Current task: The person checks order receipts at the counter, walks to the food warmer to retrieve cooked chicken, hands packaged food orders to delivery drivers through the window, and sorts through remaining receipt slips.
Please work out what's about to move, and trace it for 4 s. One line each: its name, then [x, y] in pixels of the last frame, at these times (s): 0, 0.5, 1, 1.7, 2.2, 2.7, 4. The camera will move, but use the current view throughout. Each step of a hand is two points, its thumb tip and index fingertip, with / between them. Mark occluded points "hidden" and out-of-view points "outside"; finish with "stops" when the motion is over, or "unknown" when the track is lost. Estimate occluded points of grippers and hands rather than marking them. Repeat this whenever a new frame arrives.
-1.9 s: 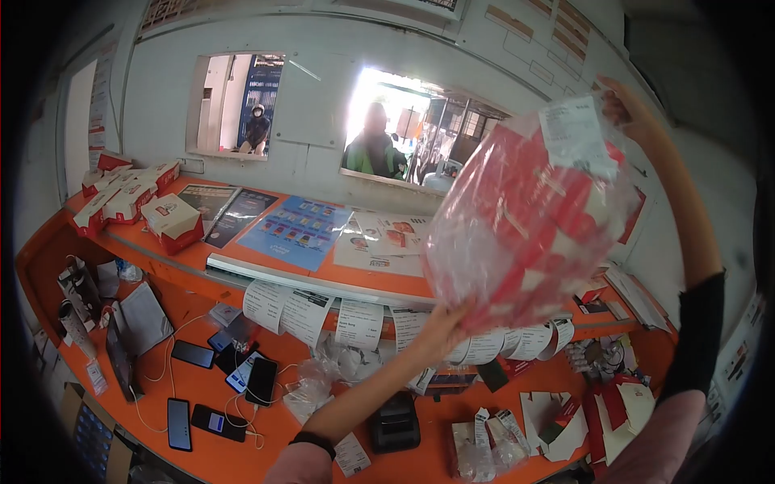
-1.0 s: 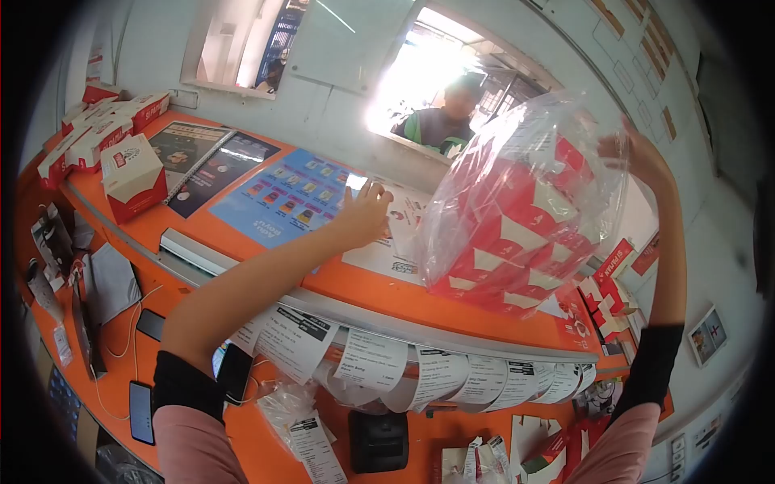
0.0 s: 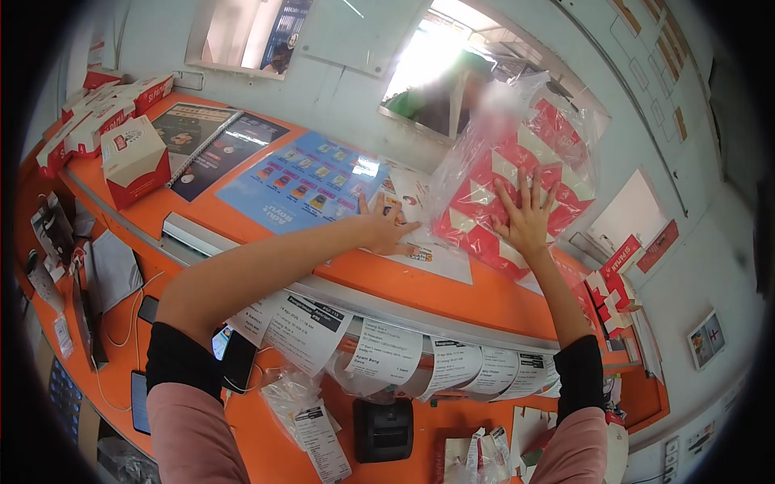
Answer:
long white receipt strip: hidden [380, 141] [339, 159] [349, 177] [484, 463] outside [404, 470]
left hand: [420, 256]/[418, 225] [418, 255]/[417, 226] [418, 254]/[419, 224] [402, 197]/[411, 193] [469, 477]/[480, 435] outside [383, 469]/[384, 453]
right hand: [492, 213]/[497, 180] [431, 184]/[452, 142] [385, 180]/[382, 165] [424, 174]/[427, 159] [482, 468]/[494, 456] outside/[470, 483] [402, 471]/[409, 456]

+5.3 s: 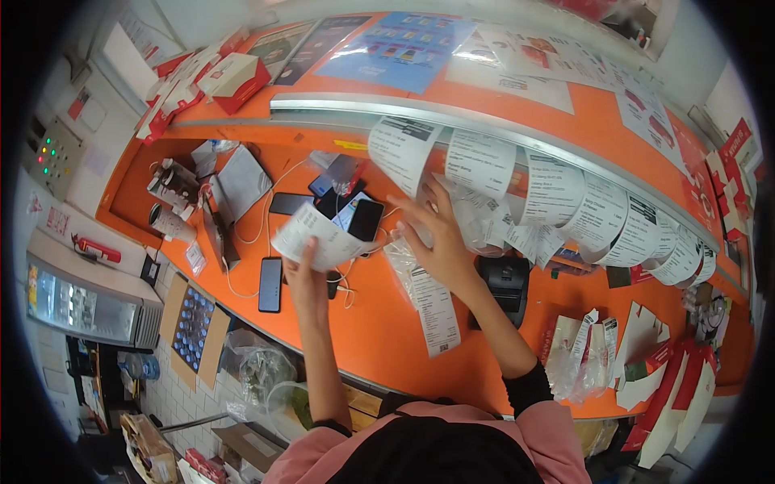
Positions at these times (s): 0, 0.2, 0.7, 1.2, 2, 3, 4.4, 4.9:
bunch of order receipts: [317, 238] [335, 271] [367, 302] [378, 305] [371, 303] [416, 329] [442, 311] [435, 316]
printed order receipt: [402, 151] [395, 177] [424, 308] [436, 311] hidden hidden hidden hidden
printed order receipt: [481, 161] [481, 161] [481, 161] [481, 161] [437, 239] [418, 328] hidden hidden
printed order receipt: [553, 190] [553, 190] [553, 190] [553, 190] [553, 190] [553, 190] [459, 350] [448, 333]
left hand: [309, 239]/[298, 224] [340, 282]/[317, 259] [385, 339]/[352, 278] [389, 343]/[371, 285] [373, 302]/[381, 280] [410, 311]/[424, 296] [424, 291]/[473, 292] [450, 314]/[467, 296]
right hand: [403, 226]/[395, 201] [397, 231]/[393, 210] [437, 340]/[435, 312] [446, 354]/[447, 331] [446, 278]/[445, 261] [494, 309]/[495, 300] [475, 363]/[469, 357] [472, 354]/[477, 341]

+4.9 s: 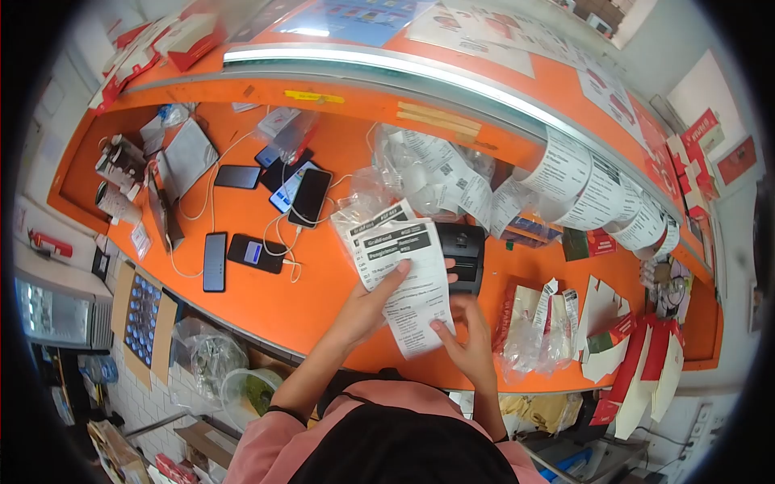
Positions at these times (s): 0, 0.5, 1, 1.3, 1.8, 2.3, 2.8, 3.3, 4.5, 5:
bunch of order receipts: [394, 266] [373, 255] [388, 264] [410, 262] [408, 270] [417, 287] [381, 272] [384, 310] [341, 266] [324, 260]
printed order receipt: [409, 288] [389, 261] hidden hidden hidden hidden hidden hidden hidden hidden
printed order receipt: [559, 173] [559, 173] [465, 259] [439, 307] [438, 313] [424, 296] [401, 278] [403, 318] [351, 266] [333, 259]
left hand: [409, 266]/[427, 248] [375, 260]/[387, 234] [410, 275]/[405, 248] [426, 255]/[426, 234] [409, 245]/[428, 245] [441, 289]/[445, 259] [374, 261]/[397, 256] [345, 250]/[371, 241] [341, 258]/[338, 248] [312, 247]/[320, 239]
right hand: [434, 319]/[438, 305] [523, 225]/[533, 209] [468, 270]/[470, 273] [451, 327]/[457, 330] [453, 340]/[457, 339] [443, 324]/[449, 322] [435, 313]/[453, 292] [407, 347]/[402, 332] [426, 185]/[431, 177] [481, 191]/[481, 176]

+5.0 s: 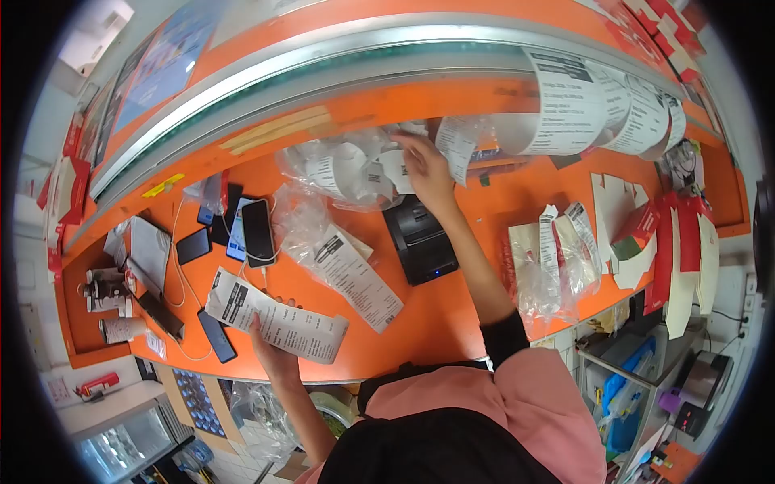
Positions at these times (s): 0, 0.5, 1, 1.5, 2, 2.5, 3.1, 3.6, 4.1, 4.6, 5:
bunch of order receipts: [275, 317] [264, 326] [300, 315] [337, 292] [331, 328] [302, 338] [347, 318] [348, 270] [336, 292] [327, 295] [350, 300]
printed order receipt: [277, 318] [266, 327] [303, 317] hidden hidden hidden hidden hidden hidden hidden hidden
printed order receipt: [564, 104] [562, 100] [543, 158] [396, 387] [342, 350] [306, 352] [351, 340] hidden hidden hidden hidden
printed order receipt: [639, 121] [639, 121] [639, 121] [639, 121] [639, 121] [639, 121] [634, 199] [450, 342] [417, 336] [417, 333] [409, 320]
left hand: [254, 316]/[263, 296] [246, 325]/[254, 303] [290, 318]/[307, 297] [378, 301]/[380, 264] [316, 323]/[329, 301] [274, 333]/[295, 314] [344, 322]/[363, 299] [407, 292]/[400, 265] [414, 328]/[399, 299] [379, 311]/[358, 289] [392, 327]/[378, 308]
right hand: [406, 154]/[396, 137] [540, 146]/[543, 133] [539, 180]/[533, 163] [429, 353]/[423, 330] [402, 342]/[400, 325] [624, 150]/[608, 147] [640, 213]/[644, 193] [482, 347]/[485, 321] [433, 322]/[431, 309] [431, 325]/[430, 311] [426, 313]/[430, 285]

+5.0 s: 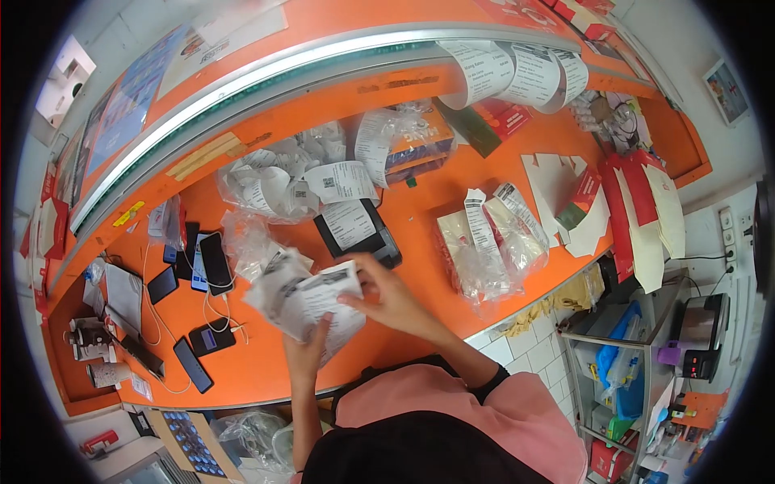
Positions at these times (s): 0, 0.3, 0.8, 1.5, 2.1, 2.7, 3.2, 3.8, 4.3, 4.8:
bunch of order receipts: [285, 296] [312, 315] [356, 345] [350, 342] [309, 351] [290, 358] [297, 346] [305, 339] [305, 347] [332, 330]
printed order receipt: [332, 302] [368, 309] [355, 96] [350, 96] [319, 304] hidden hidden hidden hidden hidden
left hand: [325, 316]/[312, 302] [338, 331]/[331, 318] [350, 355]/[372, 355] [346, 345]/[363, 345] [323, 351]/[324, 341] [293, 351]/[289, 345] [296, 341]/[293, 335] [308, 335]/[308, 329] [307, 347]/[319, 337] [336, 326]/[345, 317]
right hand: [346, 294]/[345, 269] [380, 269]/[373, 264] [360, 51]/[352, 48] [380, 71]/[358, 60] [344, 349]/[323, 337] [292, 139]/[289, 132] [326, 137]/[326, 126] [411, 173]/[399, 153] [429, 136]/[428, 125] [494, 95]/[494, 95]

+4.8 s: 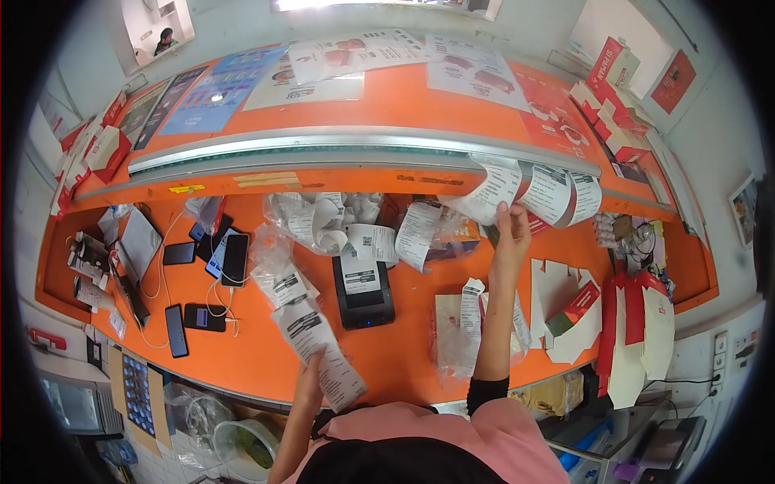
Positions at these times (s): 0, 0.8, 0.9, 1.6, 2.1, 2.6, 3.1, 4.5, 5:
bunch of order receipts: [317, 351] [324, 278] [325, 279] [283, 339] [294, 333] [300, 331] [312, 332] [346, 326] [333, 326]
short printed order receipt: [494, 188] [402, 334] [400, 336] [412, 171] [426, 178] [435, 174] stops
printed order receipt: [546, 194] [546, 194] [546, 194] [546, 194] [546, 194] [542, 189] [515, 252] [383, 351] [486, 197]
left hand: [322, 348]/[332, 345] [371, 295]/[361, 284] [373, 303]/[361, 290] [295, 337]/[297, 334] [297, 328]/[308, 325] [304, 329]/[314, 327] [323, 332]/[330, 327] [371, 357]/[358, 335] [354, 338]/[355, 330]
right hand: [506, 207]/[507, 207] [421, 365]/[421, 351] [416, 344]/[416, 321] [419, 161]/[415, 156] [451, 181]/[438, 154] [549, 202]/[558, 199] [528, 252]/[529, 240] [397, 343]/[405, 333] [518, 184]/[521, 174]

